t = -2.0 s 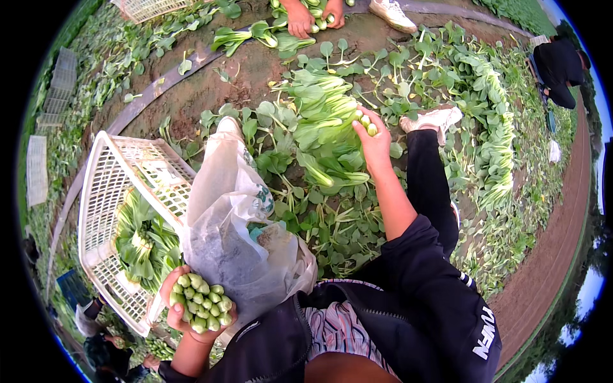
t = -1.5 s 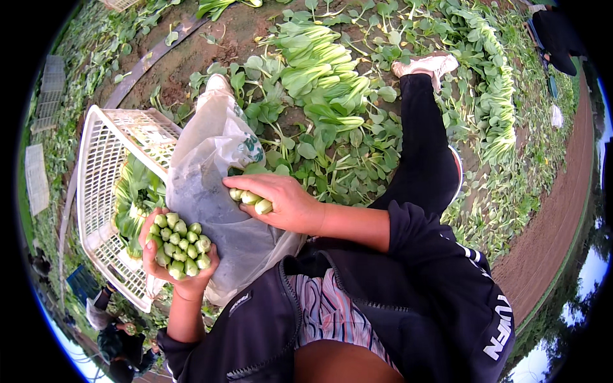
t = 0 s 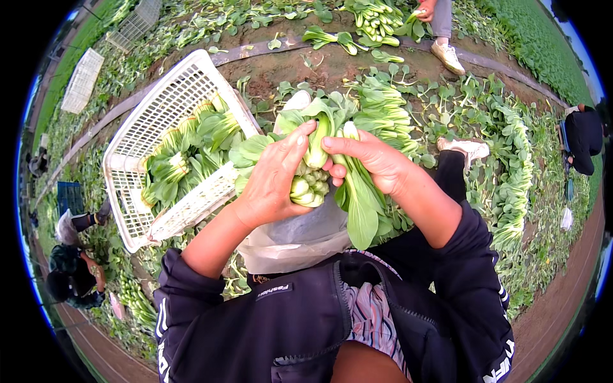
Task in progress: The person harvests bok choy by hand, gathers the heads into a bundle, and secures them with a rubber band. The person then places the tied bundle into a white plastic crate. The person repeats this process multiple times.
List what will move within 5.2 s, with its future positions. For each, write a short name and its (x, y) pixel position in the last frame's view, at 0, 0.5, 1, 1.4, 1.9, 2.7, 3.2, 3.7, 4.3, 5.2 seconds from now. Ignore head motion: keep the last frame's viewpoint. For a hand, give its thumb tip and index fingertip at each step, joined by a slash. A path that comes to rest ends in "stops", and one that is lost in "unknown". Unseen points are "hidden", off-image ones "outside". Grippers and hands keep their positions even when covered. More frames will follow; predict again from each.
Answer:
large bok choy bundle: (303, 180) (305, 174) (302, 172) (301, 171) (299, 168) (291, 171) (248, 159) (264, 162) (263, 159) (291, 163)
small handful of bok choy: (347, 153) (352, 150) (343, 120) (331, 121) (326, 144) (324, 158) (289, 117) (302, 125) hidden hidden
left hand: (311, 194)/(302, 132) (311, 196)/(298, 123) (309, 196)/(294, 114) (311, 195)/(290, 112) (310, 193)/(292, 113) (303, 195)/(274, 121) (300, 176)/(177, 126) (308, 187)/(205, 118) (282, 196)/(245, 107) (302, 193)/(275, 117)
right hand: (324, 144)/(319, 148) (332, 151)/(330, 121) (335, 115)/(331, 88) (322, 125)/(310, 105) (329, 132)/(310, 121) (319, 155)/(311, 134) (263, 123)/(260, 91) (279, 129)/(269, 100) (262, 212)/(287, 110) (302, 150)/(294, 108)

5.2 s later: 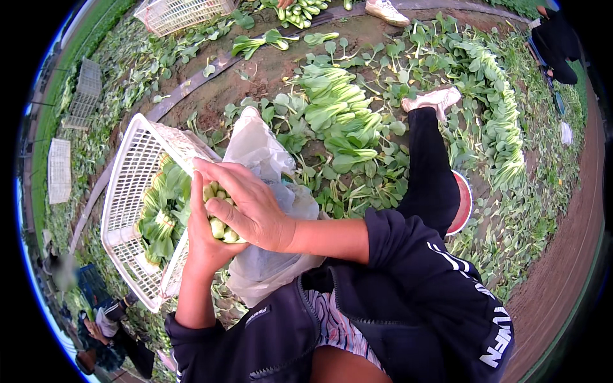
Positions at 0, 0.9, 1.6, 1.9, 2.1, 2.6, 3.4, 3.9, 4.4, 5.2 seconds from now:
large bok choy bundle: (222, 213) (194, 241) (209, 210) (208, 211) (209, 210) (211, 211) (215, 210) (215, 208) (243, 217) (220, 219)
left hand: (254, 228)/(193, 174) (146, 242)/(176, 210) (236, 227)/(167, 190) (234, 228)/(166, 191) (238, 232)/(171, 190) (240, 234)/(184, 179) (236, 238)/(192, 167) (230, 243)/(216, 154) (253, 231)/(222, 188) (247, 240)/(188, 188)
right hand: (212, 209)/(203, 161) (329, 104)/(332, 91) (361, 149)/(357, 148) (363, 132)/(362, 127) (353, 135)/(352, 125) (363, 114)/(360, 101) (257, 240)/(252, 221) (242, 229)/(247, 208) (290, 179)/(282, 174) (371, 124)/(377, 117)

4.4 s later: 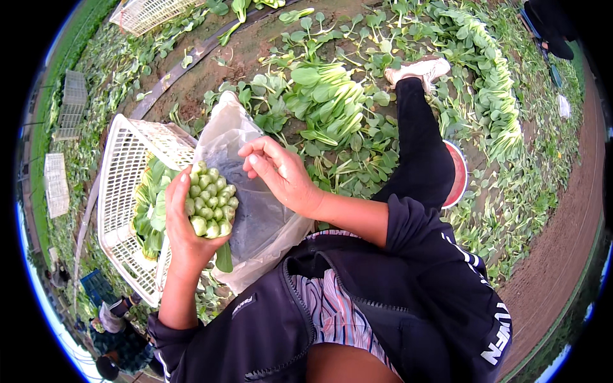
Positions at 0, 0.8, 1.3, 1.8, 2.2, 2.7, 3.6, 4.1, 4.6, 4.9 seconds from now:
large bok choy bundle: (210, 201) (187, 205) (197, 202) (196, 203) (198, 198) (188, 199) (200, 195) stops
left hand: (225, 214)/(182, 173) (219, 225)/(152, 177) (220, 216)/(159, 171) (224, 224)/(151, 164) (219, 225)/(170, 163) (214, 232)/(148, 178) (223, 219)/(163, 154) (225, 217)/(152, 160) (226, 214)/(153, 171) (225, 211)/(150, 163)
right hand: (256, 157)/(249, 153) (349, 95)/(355, 87) (192, 159)/(183, 147) (195, 173)/(182, 165) (318, 98)/(314, 91) (355, 92)/(358, 90) (228, 110)/(205, 94) (181, 147)/(178, 131) (182, 158)/(181, 144) (185, 164)/(179, 156)

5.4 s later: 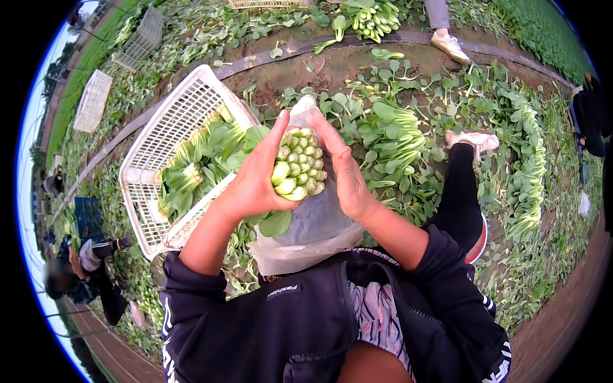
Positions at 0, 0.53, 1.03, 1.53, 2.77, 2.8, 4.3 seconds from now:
large bok choy bundle: (297, 166) (297, 178) (286, 165) (322, 154) (331, 140) (325, 140) (307, 160)
left hand: (302, 196)/(282, 109) (306, 192)/(275, 123) (302, 181)/(284, 112) (326, 182)/(313, 94) (333, 170)/(328, 87) (329, 172)/(322, 89) (310, 189)/(301, 109)
right hand: (348, 149)/(318, 115) (286, 209)/(291, 132) (279, 172)/(294, 125) (484, 168)/(486, 157) (456, 239)/(457, 239) (456, 239)/(457, 239) (313, 119)/(311, 110)

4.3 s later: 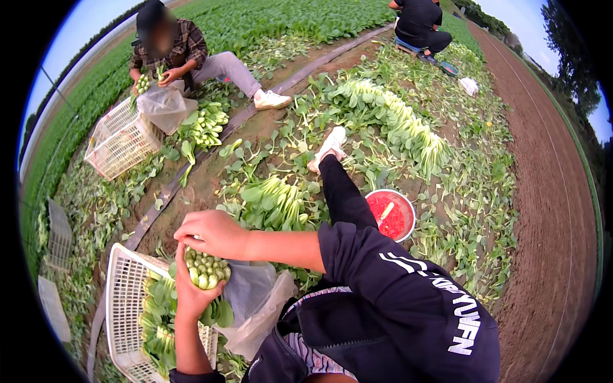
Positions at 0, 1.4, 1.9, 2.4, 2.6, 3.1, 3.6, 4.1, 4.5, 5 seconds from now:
large bok choy bundle: (207, 267) (204, 275) (201, 274) (197, 274) (197, 273) (200, 276) (202, 284) (163, 295) (159, 305) (151, 312)
red rubber band: hidden (197, 258) (202, 273) (218, 287) (213, 286) (193, 280) (196, 280) (173, 310) (170, 318) (167, 325)
left hand: (223, 284)/(181, 238) (227, 289)/(177, 245) (225, 286)/(170, 252) (221, 288)/(164, 253) (220, 289)/(167, 251) (223, 293)/(180, 248) (184, 268)/(184, 260) (184, 308)/(139, 281) (163, 344)/(119, 296) (146, 320)/(152, 312)
right hand: (187, 240)/(183, 236) (215, 255)/(210, 249) (227, 275)/(227, 281) (237, 281)/(230, 278) (233, 267)/(226, 260) (202, 290)/(187, 266) (203, 294)/(191, 275) (200, 309)/(172, 246) (172, 309)/(133, 282) (191, 248)/(161, 227)

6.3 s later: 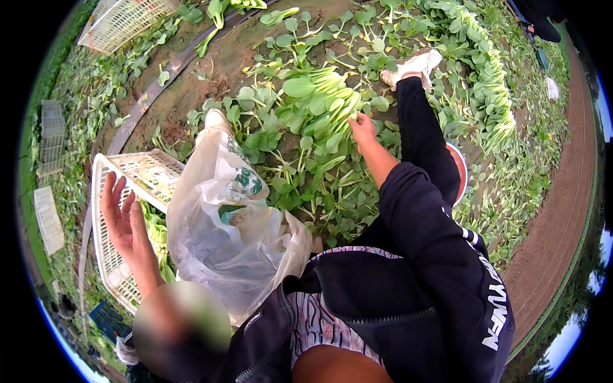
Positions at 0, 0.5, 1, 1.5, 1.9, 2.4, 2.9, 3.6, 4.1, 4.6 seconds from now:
small bok choy bunch: (341, 132) (299, 164) (260, 138) (296, 163) (289, 156) (299, 148) (288, 154) (287, 149) (296, 148) (297, 168)
left hand: (135, 202)/(110, 177) (319, 163)/(312, 121) (286, 138)/(282, 102) (304, 171)/(306, 135) (297, 164)/(300, 123) (301, 163)/(308, 122) (297, 163)/(303, 129) (310, 156)/(304, 123) (315, 156)/(308, 123) (315, 175)/(316, 152)
right hand: (348, 120)/(357, 116) (327, 131)/(317, 122) (340, 163)/(339, 157) (309, 151)/(306, 146) (341, 113)/(351, 113) (317, 142)/(319, 123) (314, 138)/(310, 129) (329, 126)/(333, 111) (314, 143)/(316, 128) (300, 162)/(291, 135)

